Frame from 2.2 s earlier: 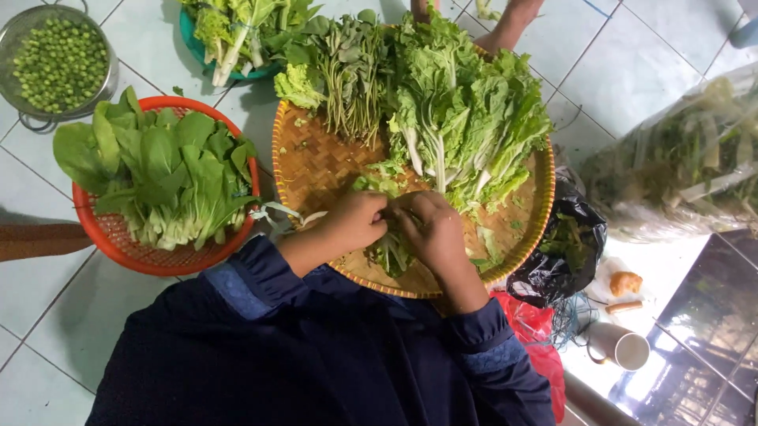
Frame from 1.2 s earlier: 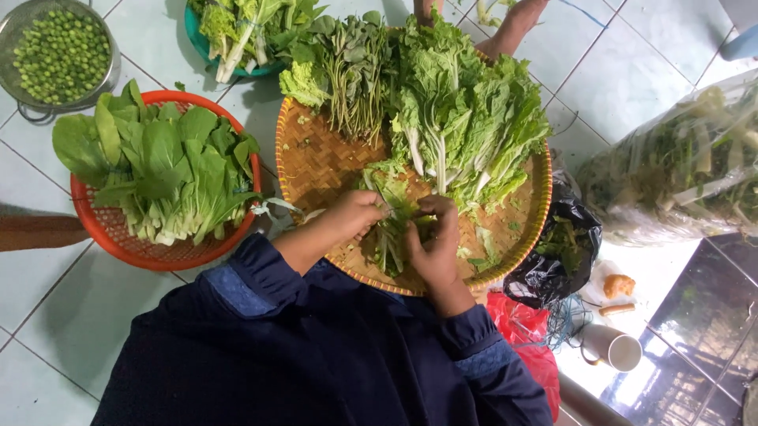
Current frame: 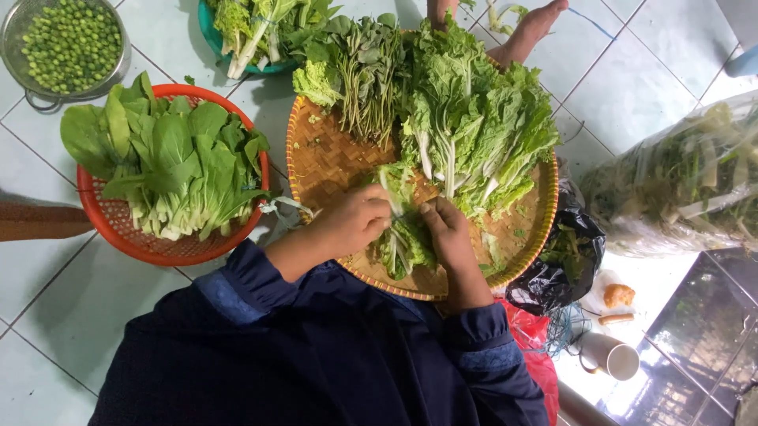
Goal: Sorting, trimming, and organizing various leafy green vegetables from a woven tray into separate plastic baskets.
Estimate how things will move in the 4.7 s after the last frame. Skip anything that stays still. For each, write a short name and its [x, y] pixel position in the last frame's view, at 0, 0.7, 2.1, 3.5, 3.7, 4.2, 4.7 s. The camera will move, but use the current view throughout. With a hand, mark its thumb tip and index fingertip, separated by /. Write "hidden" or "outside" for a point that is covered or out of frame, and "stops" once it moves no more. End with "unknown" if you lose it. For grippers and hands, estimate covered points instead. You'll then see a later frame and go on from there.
first bunch of pale cabbage leaves: [399, 222] [397, 226] [395, 231] [396, 232] [395, 233] [400, 227] [418, 239]
left hand: [389, 221]/[382, 223] [395, 209]/[396, 215] [400, 208]/[400, 205] [395, 217]/[388, 220] [395, 222]/[388, 222] [379, 216]/[393, 206] [376, 227]/[408, 206]
right hand: [421, 209]/[417, 223] [426, 205]/[425, 219] [400, 215]/[401, 219] [400, 218]/[401, 220] [399, 219]/[400, 218] [414, 214]/[415, 216] [479, 237]/[482, 226]

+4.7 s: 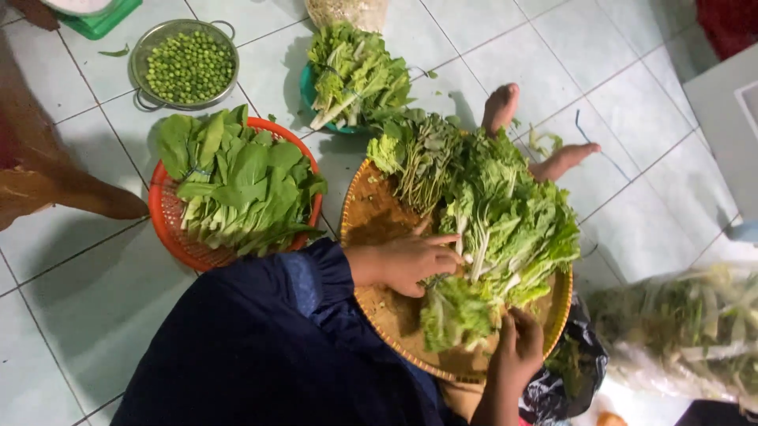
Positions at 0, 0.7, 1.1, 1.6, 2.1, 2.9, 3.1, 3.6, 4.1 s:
first bunch of pale cabbage leaves: [456, 305] [363, 54] [369, 60] [377, 77] stops
small yellow-green leaf piece: [384, 153] [384, 153] [384, 153] [392, 153] [439, 219] hidden hidden hidden hidden
left hand: [416, 282]/[452, 272] [368, 105]/[383, 66] [370, 110]/[390, 72] [388, 146]/[378, 134] [426, 204]/[433, 200] [439, 302]/[439, 298] stops
right hand: [508, 321]/[513, 311] [489, 342]/[503, 334] [489, 343]/[501, 336] [494, 342]/[506, 334] [499, 341]/[516, 333] outside outside outside outside

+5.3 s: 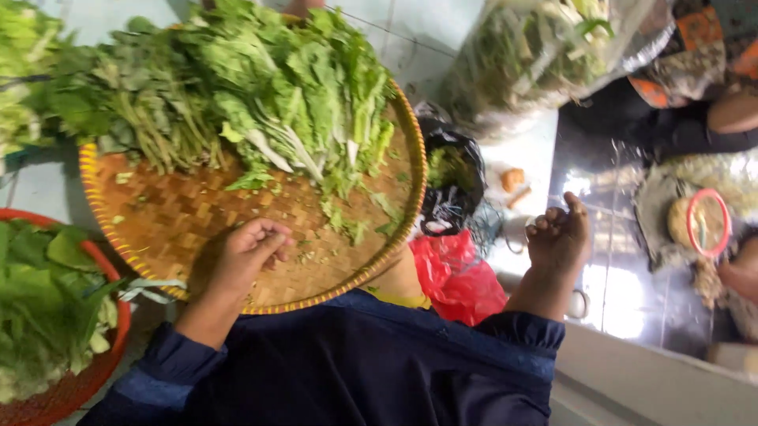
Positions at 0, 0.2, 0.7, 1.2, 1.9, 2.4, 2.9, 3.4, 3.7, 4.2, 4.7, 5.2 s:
second bunch of pale cabbage leaves: hidden hidden [295, 105] [285, 102] [273, 101] [294, 89] [361, 118] [274, 161] [268, 183] [323, 203] [346, 233] [275, 220]
left hand: [282, 236]/[285, 230] [285, 237]/[287, 232] [286, 231]/[287, 225] [287, 230]/[288, 224] [292, 227]/[292, 221] [291, 228]/[291, 222] [275, 207]/[237, 135] [313, 199]/[314, 197] [291, 211]/[315, 190] [318, 229]/[331, 234] [335, 258]/[328, 203] [314, 233]/[318, 199]
right hand: [575, 207]/[569, 197] [522, 231]/[527, 233] [421, 178]/[418, 165] [287, 149]/[314, 95] [265, 154]/[298, 90] [312, 129]/[326, 91] [376, 160]/[373, 145] [291, 210]/[305, 161] [301, 254]/[307, 194] [366, 241]/[374, 227] [367, 244]/[373, 228] [491, 201]/[495, 186]

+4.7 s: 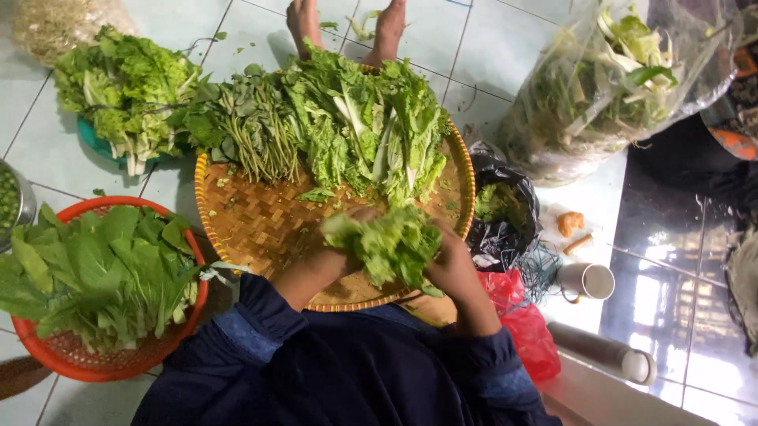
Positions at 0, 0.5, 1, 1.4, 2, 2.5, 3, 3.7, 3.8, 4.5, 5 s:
second bunch of pale cabbage leaves: [388, 243] [328, 219] [265, 197] [291, 219] [353, 186] [358, 252] [337, 249] [318, 247] [313, 248] [304, 249] [306, 251]
thin blue tying string: hidden hidden hidden hidden hidden [350, 225] [341, 224] [323, 224] [321, 224] [308, 225] [314, 224]
left hand: [375, 265]/[376, 216] [359, 237]/[367, 207] [303, 233]/[311, 182] [303, 233]/[304, 181] [336, 206]/[333, 191] [349, 230]/[351, 233] [321, 230]/[338, 215] [302, 240]/[322, 208] [301, 223]/[310, 205] [304, 227]/[307, 217] [304, 229]/[305, 228]
right hand: [406, 255]/[413, 241] [534, 232]/[540, 218] [514, 295]/[513, 289] [518, 233]/[511, 234] [380, 241]/[389, 247] [353, 215]/[359, 211] [349, 211]/[347, 209] [328, 226]/[338, 227] [321, 232]/[329, 230] [314, 222]/[309, 216] [311, 229]/[312, 214]

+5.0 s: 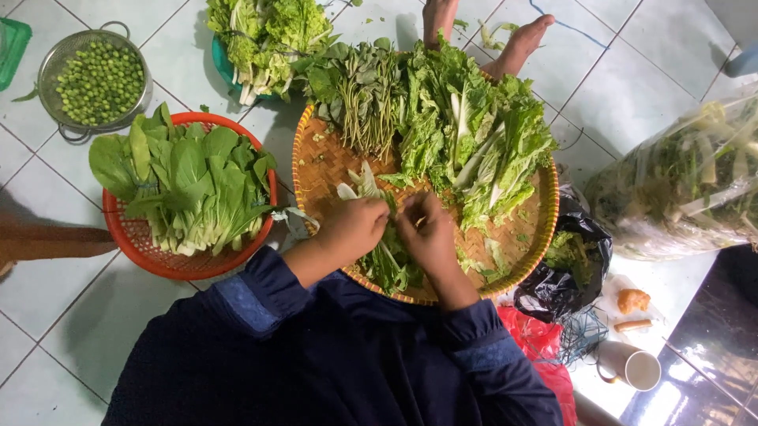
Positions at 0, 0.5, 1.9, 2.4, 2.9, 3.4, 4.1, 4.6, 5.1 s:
second bunch of pale cabbage leaves: [383, 240] [378, 239] [378, 239] [383, 239] [381, 238] [380, 237] [379, 244] [384, 240] [407, 202]
left hand: [385, 219]/[385, 218] [385, 221]/[385, 219] [380, 205]/[382, 211] [388, 219]/[388, 212] [394, 217]/[392, 212] [388, 217]/[385, 208] [381, 208]/[381, 218] [351, 224]/[378, 217] [367, 204]/[382, 175]
right hand: [394, 221]/[400, 207] [391, 228]/[397, 225] [398, 226]/[400, 229] [391, 205]/[392, 198] [393, 214]/[392, 211] [397, 221]/[393, 222] [390, 215]/[388, 215] [406, 216]/[404, 216] [479, 263]/[483, 252]

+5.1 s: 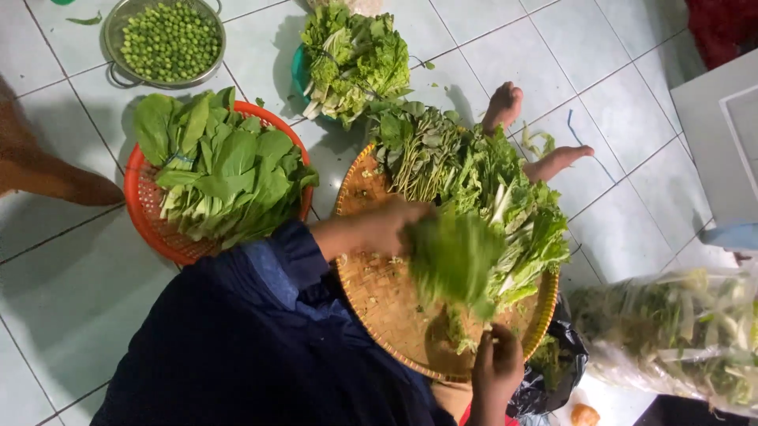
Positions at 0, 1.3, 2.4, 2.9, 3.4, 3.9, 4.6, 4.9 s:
second bunch of pale cabbage leaves: [452, 258] [275, 179] stops
round woven bamboo tray: [448, 252] [465, 258] [462, 282] [478, 294] [480, 280] [458, 278] [447, 265] [466, 265]
left hand: [413, 245]/[438, 225] [314, 272]/[307, 282] [275, 300]/[278, 280] [277, 298]/[275, 281] [256, 296]/[254, 278] [255, 297]/[253, 279] [259, 296]/[257, 277] [261, 291]/[261, 270]
right hand: [487, 336]/[493, 327] [511, 383]/[521, 374] [529, 397]/[532, 390] outside/[567, 386] [512, 423]/[555, 402] [496, 416]/[527, 395] [492, 405]/[535, 372] [516, 392]/[538, 359]

